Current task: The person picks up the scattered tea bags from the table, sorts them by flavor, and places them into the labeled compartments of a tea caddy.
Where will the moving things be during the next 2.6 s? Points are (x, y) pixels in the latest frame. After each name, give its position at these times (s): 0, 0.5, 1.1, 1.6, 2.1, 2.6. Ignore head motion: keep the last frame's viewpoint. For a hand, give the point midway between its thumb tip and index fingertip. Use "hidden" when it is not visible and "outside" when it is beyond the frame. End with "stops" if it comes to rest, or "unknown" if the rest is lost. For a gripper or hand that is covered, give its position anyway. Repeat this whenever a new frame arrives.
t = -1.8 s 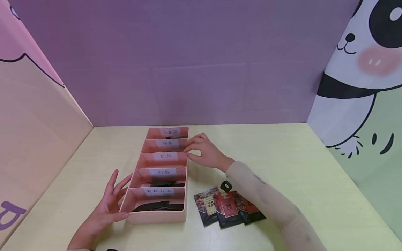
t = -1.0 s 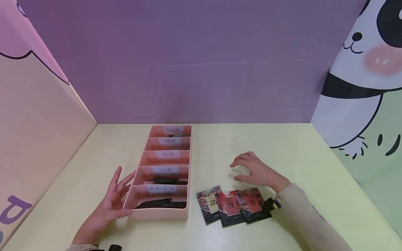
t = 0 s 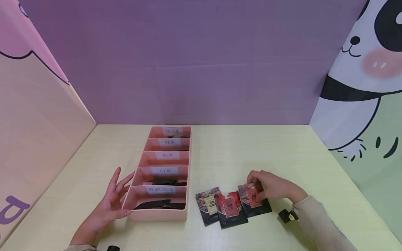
black tea bag with orange-red label: (254, 199) (253, 185) (236, 166) (217, 156) (196, 149) (178, 149)
right hand: (244, 191) (249, 172) (237, 155) (218, 145) (198, 140) (183, 146)

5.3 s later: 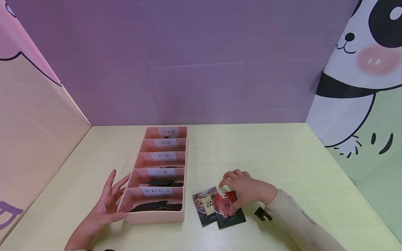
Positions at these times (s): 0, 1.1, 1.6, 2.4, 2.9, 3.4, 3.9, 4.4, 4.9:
black tea bag with red label: (229, 208) (228, 202) (228, 201) (223, 173) (215, 157) (197, 146) (177, 149) (170, 161) (169, 165)
right hand: (218, 198) (223, 195) (223, 187) (222, 161) (216, 146) (201, 138) (182, 143) (174, 159) (175, 168)

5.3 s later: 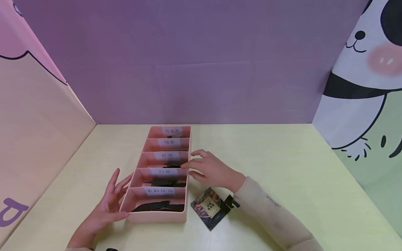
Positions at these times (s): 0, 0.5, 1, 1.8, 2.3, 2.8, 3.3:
black tea bag with yellow label: (210, 208) (210, 208) (208, 205) (212, 182) (211, 164) (188, 135) (165, 146)
right hand: (181, 169) (197, 176) (205, 194) (213, 166) (216, 152) (197, 131) (173, 142)

